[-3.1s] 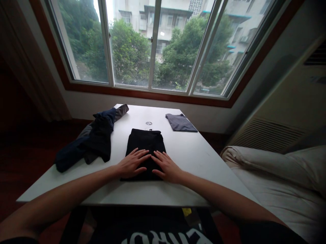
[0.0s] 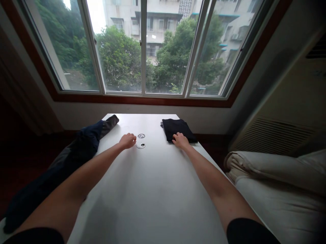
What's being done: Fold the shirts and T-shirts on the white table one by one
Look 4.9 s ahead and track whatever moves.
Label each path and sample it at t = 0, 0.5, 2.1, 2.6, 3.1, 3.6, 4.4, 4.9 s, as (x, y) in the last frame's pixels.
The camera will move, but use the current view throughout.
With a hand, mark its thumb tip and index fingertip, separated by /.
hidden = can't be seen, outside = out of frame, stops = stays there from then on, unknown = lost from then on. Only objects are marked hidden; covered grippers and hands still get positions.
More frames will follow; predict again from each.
navy button-up shirt: (71, 155) (81, 140) (117, 152) (112, 160) (130, 163) (130, 164) (124, 205) (132, 194)
crumpled black garment: (70, 188) (70, 188) (99, 171) (81, 150) (86, 157) (79, 156) stops
left hand: (136, 142)/(136, 143) (93, 139)/(88, 136) (106, 154)/(104, 156) (52, 148)/(63, 146) (99, 139)/(103, 139) (102, 148)/(96, 153) (117, 160)/(108, 165) (125, 185)/(129, 172)
right hand: (173, 139)/(174, 137) (157, 137)/(158, 140) (155, 142)/(154, 141) (127, 167)/(122, 162) (152, 148)/(147, 149) (120, 184)/(120, 166) (142, 210)/(143, 206) (139, 212)/(140, 216)

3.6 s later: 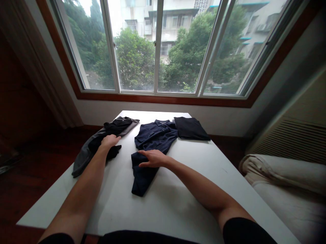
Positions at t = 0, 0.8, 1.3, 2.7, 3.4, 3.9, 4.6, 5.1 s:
navy button-up shirt: (152, 148) (152, 172) (153, 170) (155, 180) (158, 174) (158, 170) (152, 165) (151, 159)
left hand: (123, 137)/(118, 141) (136, 148)/(129, 152) (144, 168)/(146, 158) (141, 157)/(141, 153) (129, 137)/(128, 132) (139, 138)/(141, 135) (136, 133)/(132, 129) (137, 131)/(133, 127)
right hand: (140, 166)/(139, 153) (166, 177)/(164, 178) (157, 187)/(158, 191) (208, 201)/(204, 204) (181, 141)/(181, 138) (188, 128)/(189, 128) (169, 132)/(168, 131) (178, 127)/(180, 125)

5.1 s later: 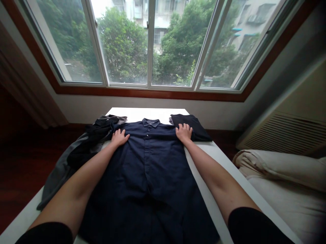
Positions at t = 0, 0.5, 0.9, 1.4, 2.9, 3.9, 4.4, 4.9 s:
navy button-up shirt: (148, 173) (150, 170) (151, 177) (150, 173) (146, 167) stops
left hand: (129, 135)/(124, 130) (159, 191)/(165, 172) outside (142, 146)/(141, 138) (176, 237)/(190, 214) (130, 135)/(130, 129) (101, 123)/(99, 123) (127, 129)/(129, 126)
right hand: (177, 129)/(179, 126) (180, 119)/(181, 119) (164, 134)/(164, 130) (153, 137)/(156, 131) (183, 124)/(183, 121) (160, 128)/(162, 125) (160, 129)/(163, 125) (156, 130)/(157, 126)

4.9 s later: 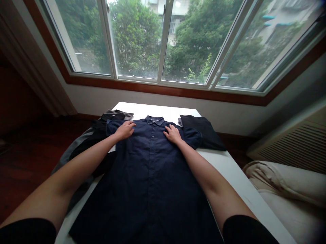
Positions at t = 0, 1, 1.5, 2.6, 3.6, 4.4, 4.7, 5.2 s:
crumpled black garment: (102, 163) (102, 163) (84, 158) (70, 184) (62, 196) stops
left hand: (133, 129)/(136, 125) (137, 146)/(136, 138) (106, 167)/(109, 162) (85, 174)/(97, 151) outside/(130, 217) (152, 202)/(159, 179) (145, 156)/(144, 145) (131, 157)/(128, 145)
right hand: (164, 132)/(166, 127) (166, 141)/(166, 135) (169, 183)/(166, 166) (155, 230)/(146, 199) outside/(171, 214) (174, 180)/(172, 164) (159, 155)/(162, 145) (175, 158)/(180, 148)

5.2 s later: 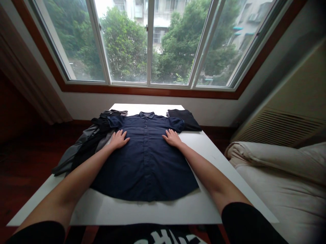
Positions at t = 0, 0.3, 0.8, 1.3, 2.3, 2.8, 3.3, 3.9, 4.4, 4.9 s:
left hand: (130, 139)/(126, 132) (142, 146)/(140, 138) (137, 156)/(135, 144) (128, 174)/(131, 158) (156, 165)/(163, 151) (172, 134)/(171, 128) (168, 134)/(169, 131) (132, 127)/(132, 125) (114, 121)/(109, 122) (129, 124)/(129, 124)
right hand: (163, 136)/(166, 131) (150, 143)/(151, 136) (160, 152)/(162, 142) (168, 167)/(167, 153) (183, 126)/(185, 124) (180, 126)/(184, 124) (168, 118)/(168, 120) (160, 127)/(162, 123) (158, 130)/(158, 127) (159, 130)/(159, 127)

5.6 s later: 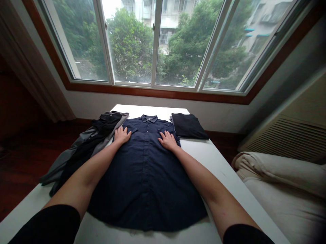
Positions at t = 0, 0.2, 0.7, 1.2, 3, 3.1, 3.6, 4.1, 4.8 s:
navy button-up shirt: (146, 166) (146, 166) (146, 162) (146, 157) (135, 151) (136, 147) (136, 147) (136, 147) (141, 152)
left hand: (131, 132)/(127, 129) (134, 135)/(133, 131) (187, 202)/(188, 195) (200, 210)/(203, 208) (161, 197)/(170, 195) (159, 191)/(169, 186) (156, 185)/(168, 170) (160, 195)/(172, 181) (126, 123)/(127, 123)
right hand: (158, 139)/(161, 133) (159, 138)/(160, 133) (172, 128)/(173, 126) (170, 126)/(170, 120) (147, 123)/(148, 119) (147, 123)/(148, 119) (145, 128)/(147, 123) (147, 126)/(149, 122) (113, 163)/(108, 159)

